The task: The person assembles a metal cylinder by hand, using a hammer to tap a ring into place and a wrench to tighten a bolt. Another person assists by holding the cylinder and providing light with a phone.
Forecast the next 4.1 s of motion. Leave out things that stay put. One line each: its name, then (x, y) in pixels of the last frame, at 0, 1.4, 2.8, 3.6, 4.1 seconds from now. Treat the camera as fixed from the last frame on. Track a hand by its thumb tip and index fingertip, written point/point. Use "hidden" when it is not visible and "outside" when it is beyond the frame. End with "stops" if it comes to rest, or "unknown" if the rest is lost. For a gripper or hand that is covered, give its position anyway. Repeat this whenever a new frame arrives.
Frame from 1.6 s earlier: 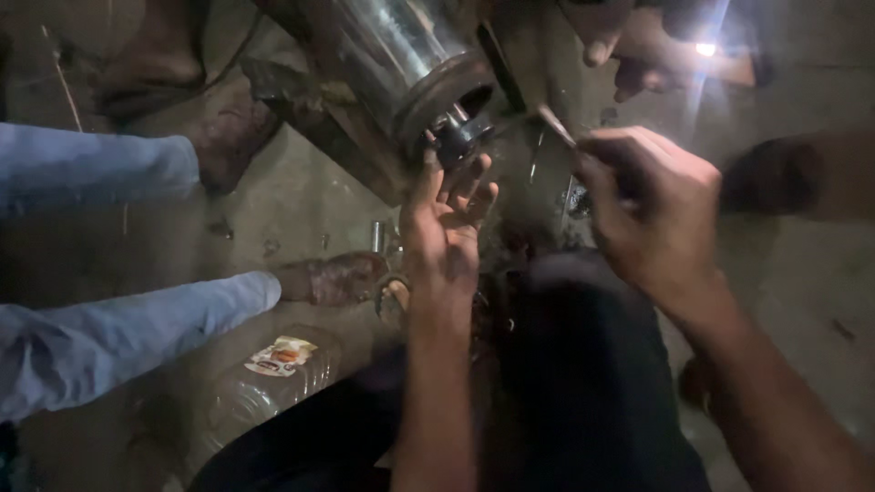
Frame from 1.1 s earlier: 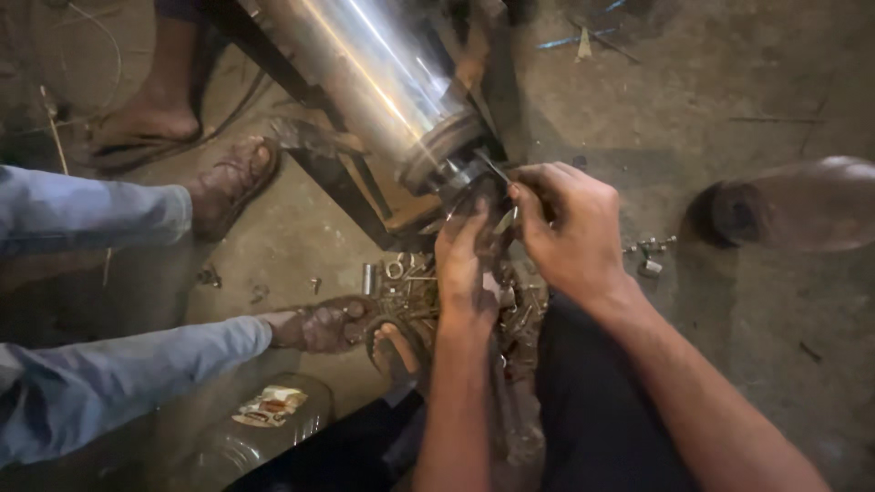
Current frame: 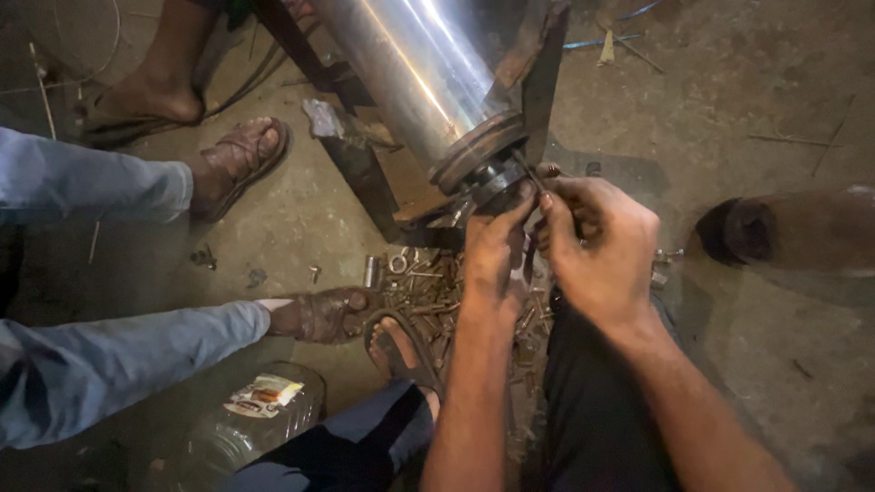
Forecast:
thin metal hex wrench: (533, 178) (540, 193) (548, 186) stops
left hand: (532, 195)/(535, 182) (534, 196)/(541, 181) (543, 198)/(556, 185) (544, 187)/(560, 190) (485, 211)/(495, 181)
right hand: (552, 195)/(552, 181) (578, 225)/(577, 200) (593, 222)/(588, 214) (581, 227)/(594, 198) (583, 216)/(578, 207)

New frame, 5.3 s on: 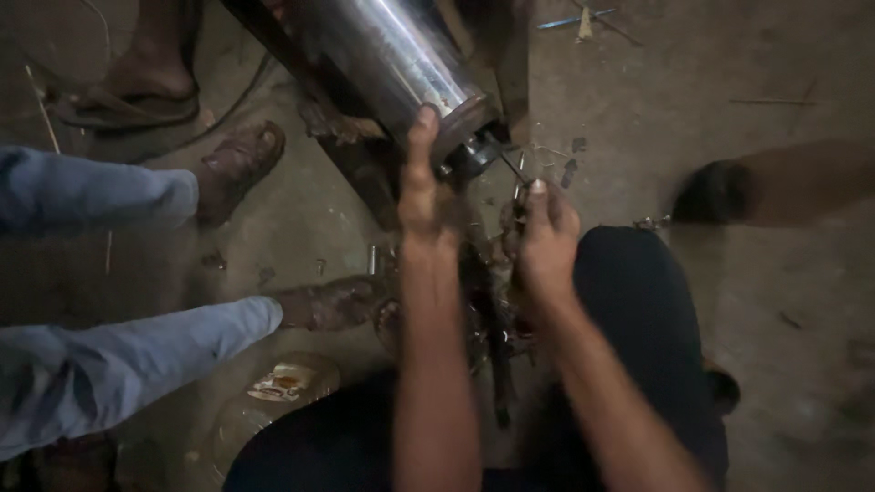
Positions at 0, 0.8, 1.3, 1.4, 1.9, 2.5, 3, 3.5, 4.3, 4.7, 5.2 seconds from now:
shiny steel cylinder: (394, 68) (385, 45) (385, 45) (385, 45) (385, 45) (351, 29) (368, 47) (366, 31) (370, 24) (366, 21) (375, 27)
thin metal hex wrench: (513, 167) (512, 165) (504, 167) (497, 171) (493, 163) (500, 163) (501, 165) (506, 177) (492, 164) (494, 162) (498, 169)
left hand: (421, 119)/(455, 105) (436, 172)/(448, 174) (431, 177)/(437, 175) (432, 177)/(435, 177) (429, 145)/(405, 157) (449, 35)/(434, 35) (465, 35)/(447, 26) (461, 38)/(441, 36) (460, 39)/(446, 39) stops
right hand: (538, 184)/(519, 186) (535, 187)/(527, 194) (524, 197)/(520, 195) (515, 204)/(513, 196) (511, 180)/(503, 182) (515, 179)/(509, 194) (525, 180)/(514, 202) (531, 191)/(518, 211) (509, 188)/(506, 186) (508, 186)/(507, 181) (514, 176)/(509, 190)

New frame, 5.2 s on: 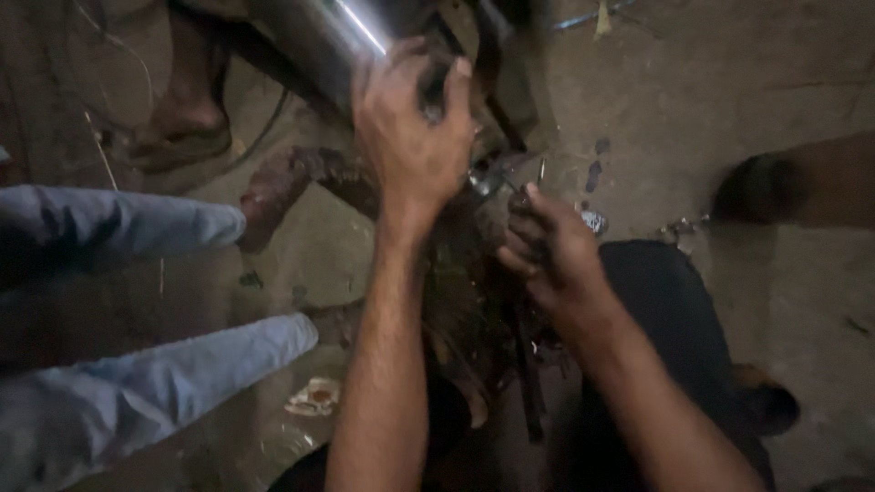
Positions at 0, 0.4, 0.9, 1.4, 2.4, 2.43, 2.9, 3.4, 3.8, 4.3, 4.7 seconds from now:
shiny steel cylinder: (366, 75) (359, 71) (355, 81) (365, 110) stops
thin metal hex wrench: (511, 186) (512, 185) (515, 183) (512, 180) (536, 196) (536, 196) (539, 197) (543, 198) (545, 199) (550, 209) (544, 191)
left hand: (458, 68)/(448, 71) (458, 67)/(443, 67) (461, 74)/(451, 77) (396, 168)/(405, 149) (526, 188)/(536, 170) (526, 188)/(536, 170) (532, 185)/(545, 178) (531, 181)/(542, 174) (534, 180)/(545, 175) (531, 183)/(522, 164) (475, 188)/(490, 169)
right hand: (529, 192)/(524, 207) (528, 193)/(515, 219) (530, 192)/(521, 226) (529, 184)/(509, 211) (541, 245)/(553, 192) (546, 243)/(553, 192) (559, 224)/(564, 203) (578, 194)/(569, 214) (577, 189)/(557, 215) (555, 216)/(570, 184) (562, 208)/(566, 192)

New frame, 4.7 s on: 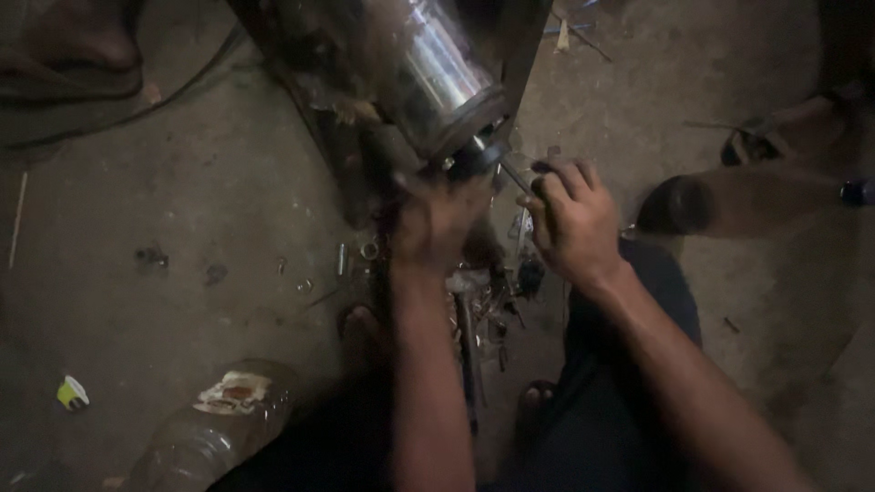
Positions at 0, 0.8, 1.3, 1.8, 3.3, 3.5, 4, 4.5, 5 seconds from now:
shiny steel cylinder: (417, 68) (436, 92) (443, 91) (446, 104) (446, 104) (446, 104) (446, 104) (446, 104) (433, 87)
thin metal hex wrench: (517, 179) (503, 180) (537, 158) (540, 146) (553, 153) (550, 150) (555, 157) (574, 157) (451, 188)
left hand: (451, 167)/(462, 153) (407, 125)/(430, 94) (402, 121)/(434, 94) (464, 164)/(503, 129) (551, 151)/(571, 149) (542, 160)/(565, 159) (542, 148)/(571, 138) (561, 162)/(593, 150) (442, 213)/(466, 207)
right hand: (532, 198)/(538, 182) (516, 196)/(512, 205) (568, 200)/(569, 210) (591, 177)/(573, 198) (591, 179)/(575, 189) (584, 185)/(583, 193) (577, 208)/(575, 213) (580, 221)/(600, 214) (532, 103)/(534, 104)

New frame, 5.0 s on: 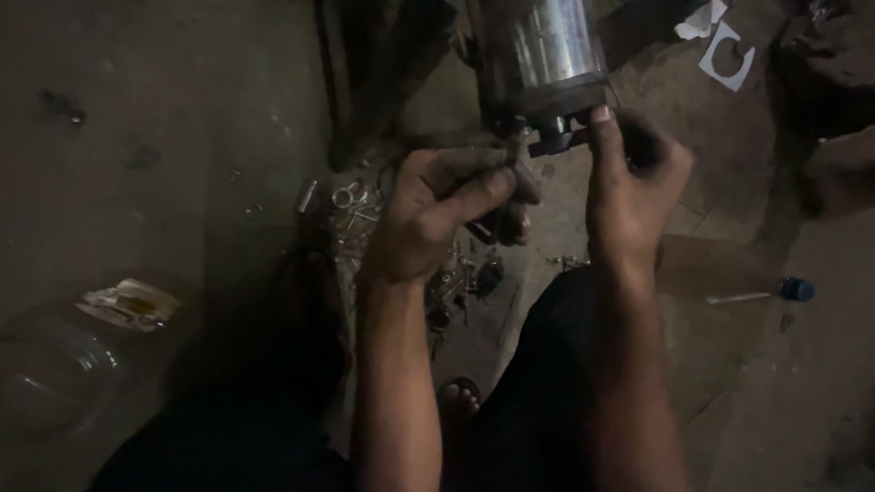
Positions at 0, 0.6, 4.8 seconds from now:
shiny steel cylinder: (537, 55) (546, 71) outside
thin metal hex wrench: (520, 161) (494, 155) hidden
left hand: (502, 182)/(524, 186) (494, 153)/(518, 163) unknown
right hand: (602, 115)/(595, 118) (603, 122)/(598, 124) (490, 124)/(503, 122)

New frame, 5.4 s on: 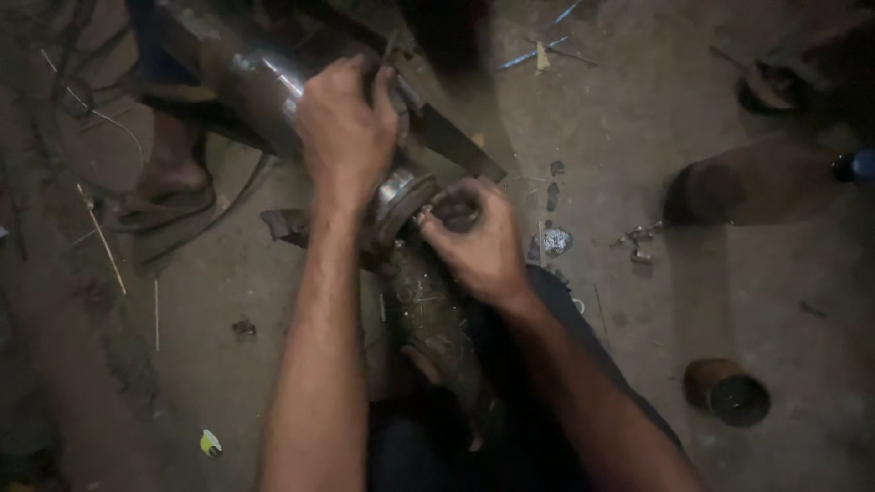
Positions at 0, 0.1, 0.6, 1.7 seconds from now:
shiny steel cylinder: (294, 107) (295, 107) (347, 129) (381, 146)
left hand: (383, 68)/(368, 64) (386, 68)/(375, 68) (401, 50)/(398, 46) (420, 43)/(425, 60)
right hand: (421, 219)/(438, 204) (426, 219)/(449, 201) (439, 216)/(454, 192) (453, 197)/(465, 187)

